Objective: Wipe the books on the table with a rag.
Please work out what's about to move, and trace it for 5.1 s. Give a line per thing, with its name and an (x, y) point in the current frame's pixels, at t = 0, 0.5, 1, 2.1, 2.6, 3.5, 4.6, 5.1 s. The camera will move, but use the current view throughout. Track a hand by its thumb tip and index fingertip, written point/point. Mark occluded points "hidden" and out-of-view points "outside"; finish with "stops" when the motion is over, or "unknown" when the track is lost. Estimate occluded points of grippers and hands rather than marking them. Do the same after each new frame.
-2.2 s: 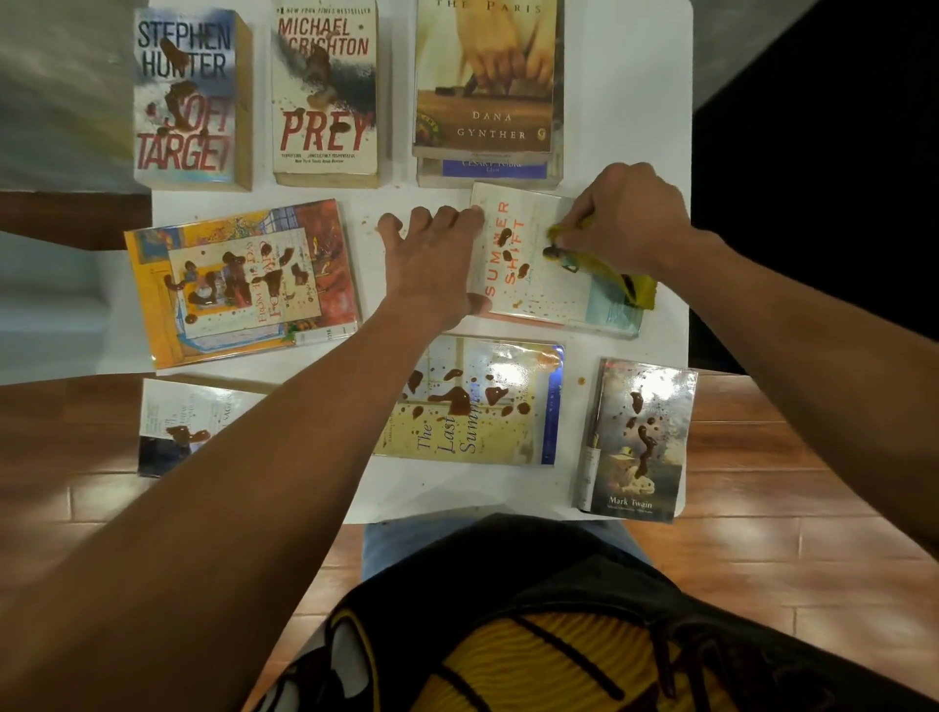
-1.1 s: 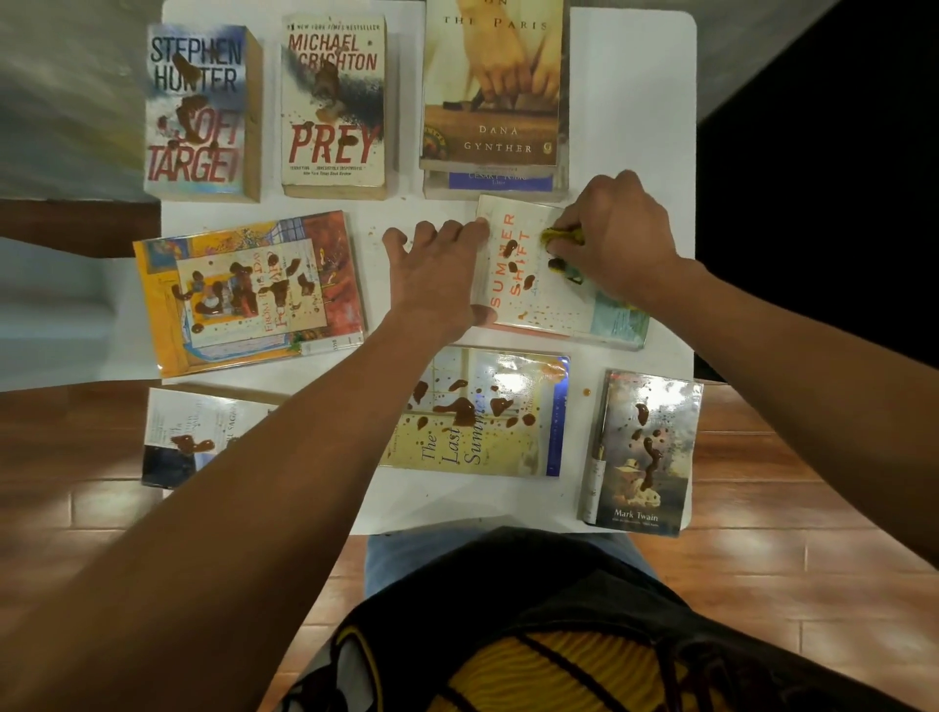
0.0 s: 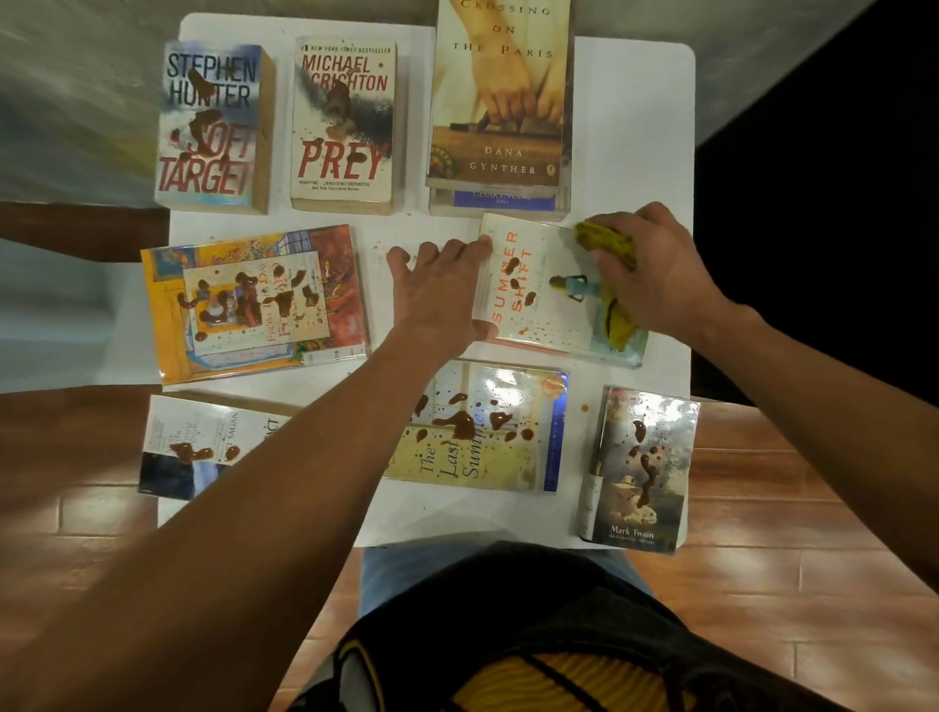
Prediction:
yellow-green rag: (613, 252) (554, 263) (548, 269) (552, 264) (532, 265) (533, 269) (537, 287) (580, 332)
right hand: (597, 250)/(592, 221) (535, 259)/(547, 245) (532, 261)/(556, 252) (537, 264)/(549, 244) (516, 261)/(528, 243) (514, 271)/(519, 247) (520, 286)/(523, 262) (564, 335)/(562, 318)

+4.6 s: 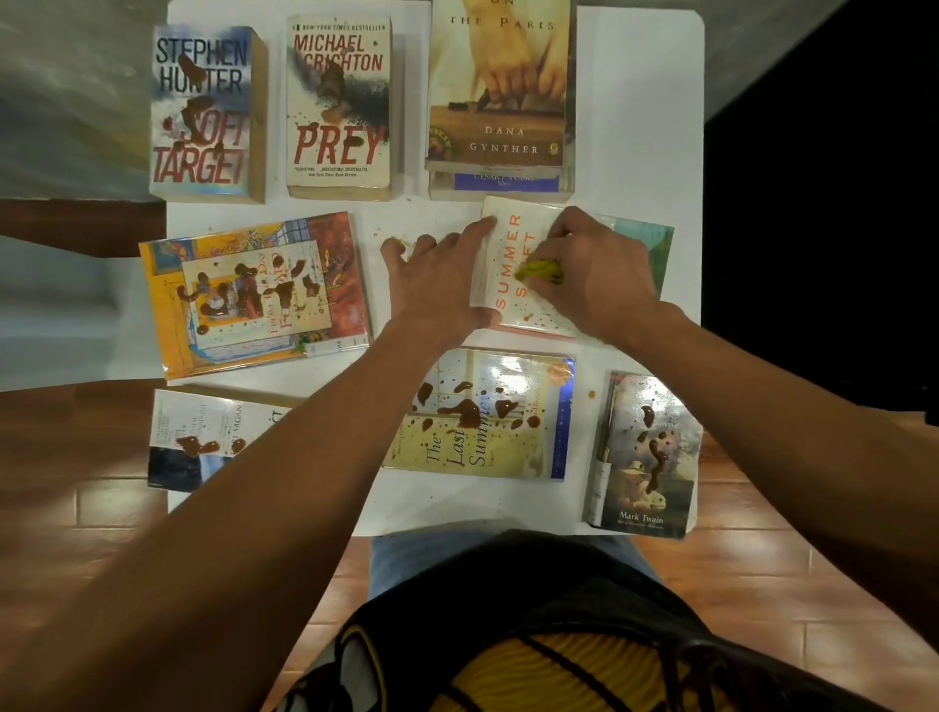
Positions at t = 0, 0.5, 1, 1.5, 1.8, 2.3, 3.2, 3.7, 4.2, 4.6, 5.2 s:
yellow-green rag: (541, 272) (586, 318) (597, 326) (524, 304) (530, 299) (534, 253) (516, 238) (548, 316) (661, 313) (631, 259) (589, 258)
left hand: (499, 315)/(486, 216) (499, 314)/(484, 216) (499, 314)/(487, 216) (498, 315)/(484, 217) (495, 321)/(475, 218) (496, 322)/(475, 220) (496, 320)/(470, 229) (493, 319)/(471, 236) (500, 314)/(473, 234) (551, 205)/(593, 255) (542, 228)/(539, 230)
right hand: (524, 272)/(527, 246) (570, 320)/(568, 303) (584, 331)/(586, 313) (511, 299)/(508, 279) (515, 297)/(514, 276) (516, 257)/(526, 232) (498, 240)/(509, 221) (533, 328)/(528, 305) (642, 275)/(665, 270) (704, 201)/(625, 212) (650, 217)/(607, 227)

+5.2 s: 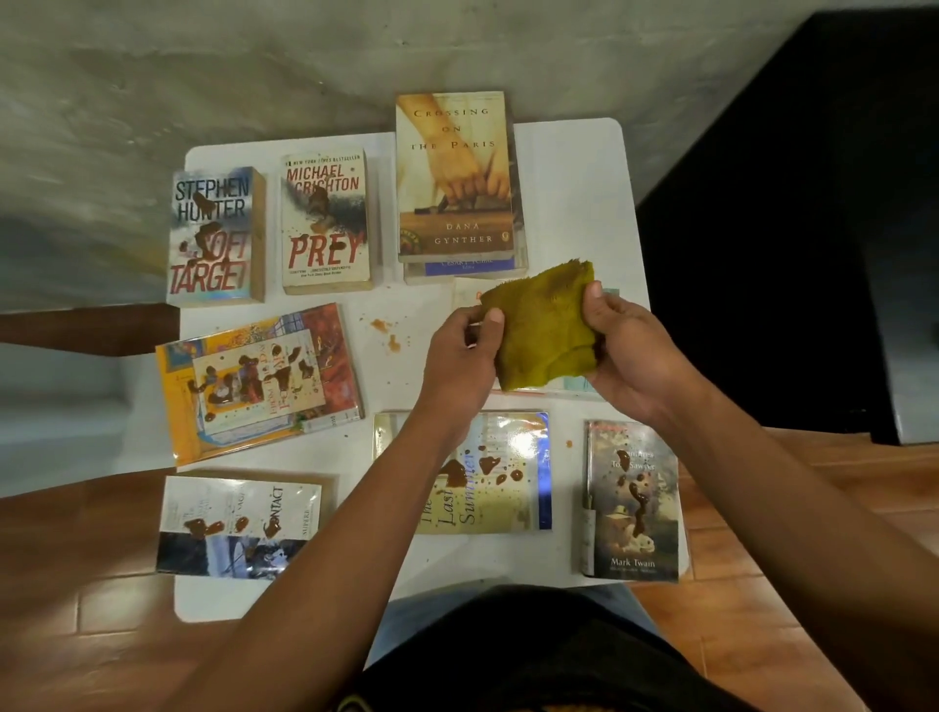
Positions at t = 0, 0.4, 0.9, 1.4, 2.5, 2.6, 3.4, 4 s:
yellow-green rag: (541, 324) (549, 293) (579, 240) (619, 193) (576, 329) (572, 331) (599, 308) (496, 297)
left hand: (497, 304)/(497, 304) (577, 316)/(552, 277) (595, 243)/(596, 239) (528, 148)/(585, 149) (592, 348)/(546, 296) (587, 347)/(542, 297) (462, 354)/(443, 318) (429, 317)/(451, 328)
right hand: (585, 287)/(553, 297) (578, 285)/(551, 291) (569, 293)/(593, 217) (716, 170)/(708, 133) (612, 303)/(561, 309) (607, 301)/(557, 304) (593, 306)/(607, 300) (491, 303)/(502, 294)

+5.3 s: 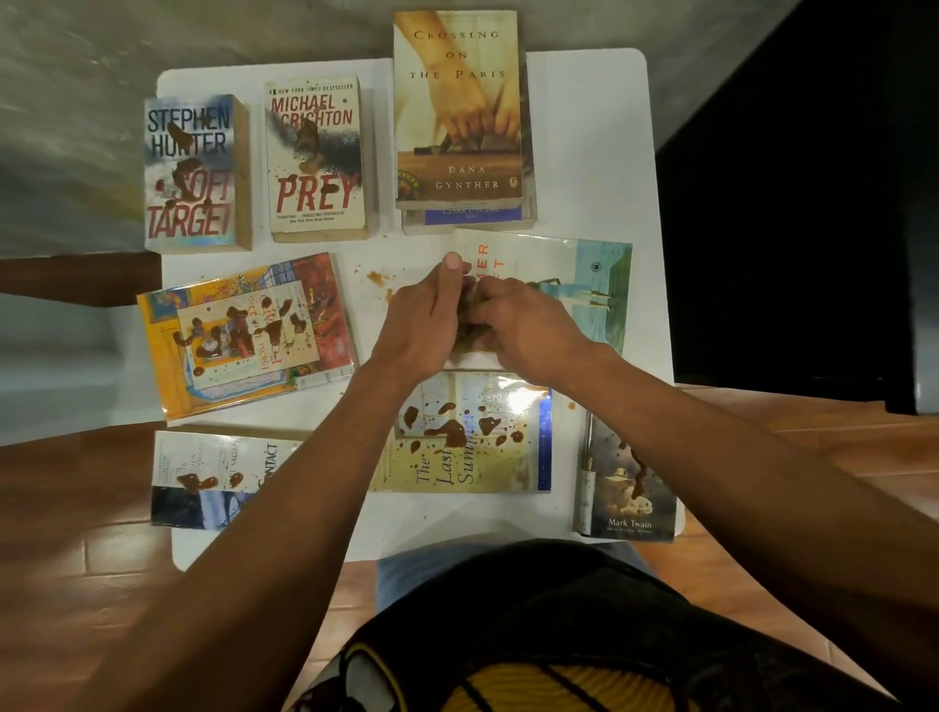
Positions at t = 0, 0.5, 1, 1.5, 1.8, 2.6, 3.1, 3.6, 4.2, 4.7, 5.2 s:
yellow-green rag: (472, 311) (574, 330) (567, 276) (592, 278) (657, 274) (617, 306) (625, 307) (647, 269) (566, 195) (510, 148) (490, 130)
white and teal Summer Shift book: (540, 292) (540, 296) (536, 294) (538, 295) (539, 294) (537, 293) (547, 274) (522, 238) (471, 157) (464, 120) (463, 103)
left hand: (448, 254)/(472, 268) (460, 254)/(474, 266) (451, 251)/(471, 265) (467, 288)/(464, 280) (470, 307)/(430, 287) (485, 293)/(465, 317) (506, 298)/(485, 297) (464, 204)/(458, 194) (410, 47)/(429, 90) (403, 49)/(416, 53) (388, 4)/(413, 38)
right hand: (476, 342)/(456, 323) (593, 346)/(571, 329) (560, 287)/(560, 254) (583, 283)/(594, 267) (657, 263)/(676, 251) (635, 274)/(635, 273) (646, 270)/(648, 268) (655, 240)/(644, 222) (568, 165)/(550, 143) (508, 116)/(500, 104) (481, 93)/(483, 91)

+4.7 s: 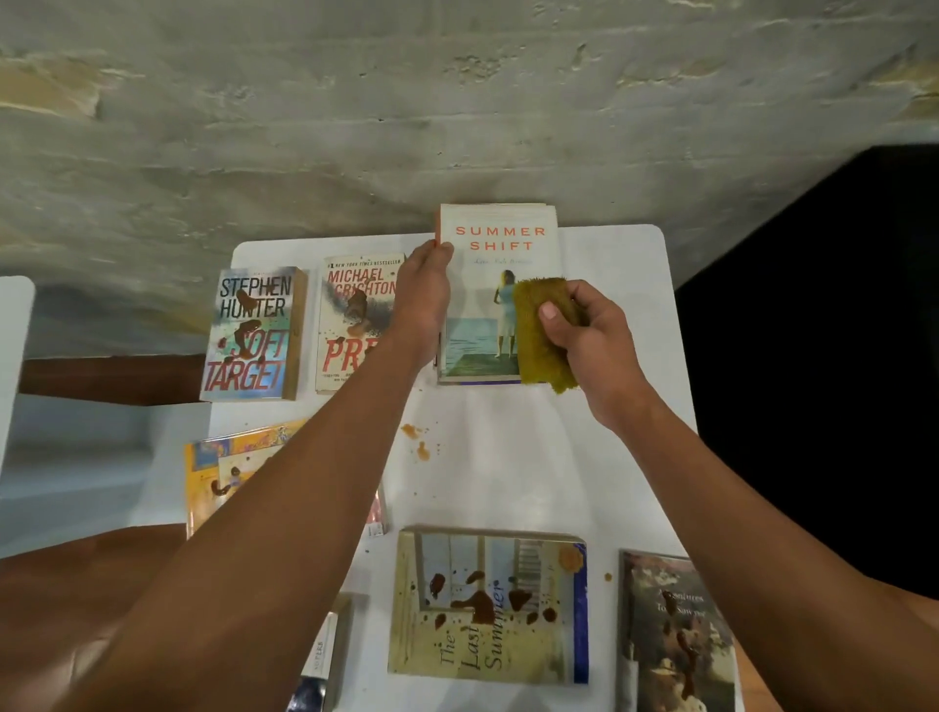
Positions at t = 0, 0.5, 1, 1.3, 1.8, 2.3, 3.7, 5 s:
yellow-green rag: (544, 333) (526, 317) (534, 311) (535, 306) (536, 302) (540, 307) (540, 335) (448, 247)
left hand: (448, 245)/(459, 245) (439, 216)/(456, 230) (432, 216)/(450, 227) (429, 214)/(460, 239) (434, 194)/(478, 238) (460, 269)/(453, 306) (453, 311)/(447, 318) (409, 322)/(433, 323)
right hand: (542, 307)/(535, 297) (519, 290)/(519, 281) (535, 282)/(531, 274) (538, 272)/(531, 265) (540, 271)/(533, 263) (549, 275)/(538, 267) (547, 306)/(538, 300) (455, 259)/(443, 237)

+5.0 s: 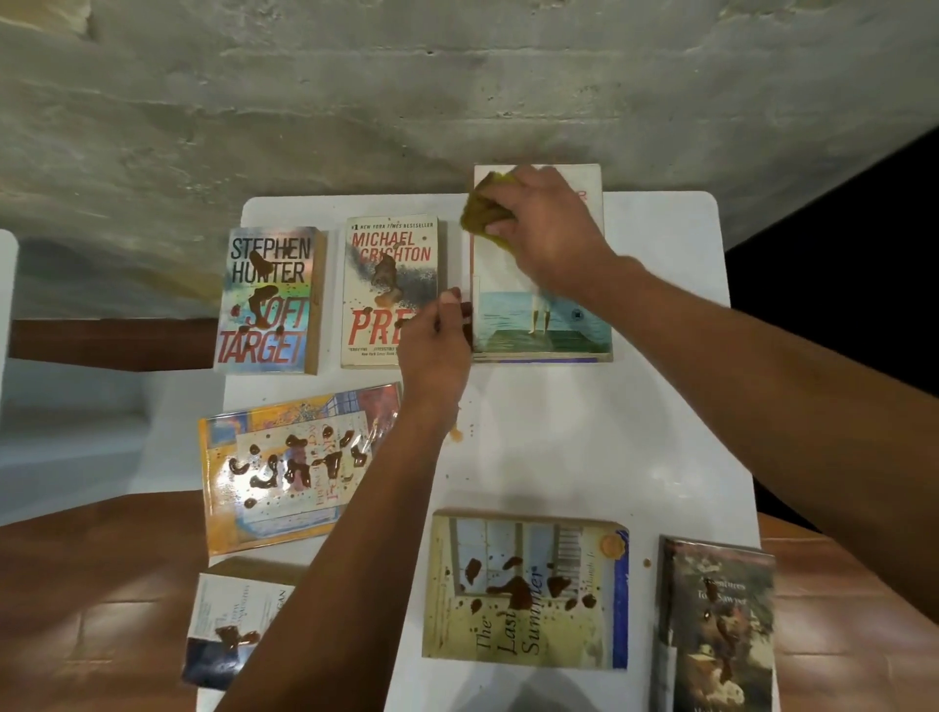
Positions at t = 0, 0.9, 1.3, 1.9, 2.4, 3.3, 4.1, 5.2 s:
yellow-green rag: (489, 208) (694, 451) (761, 532) (709, 706) outside outside outside outside
left hand: (445, 293)/(471, 295) (455, 344)/(472, 346) (545, 436)/(561, 422) (658, 681)/(644, 569) outside outside outside outside/(467, 680)
right hand: (497, 223)/(483, 197) (745, 402)/(687, 403) (867, 486)/(754, 461) outside/(684, 596) outside unknown

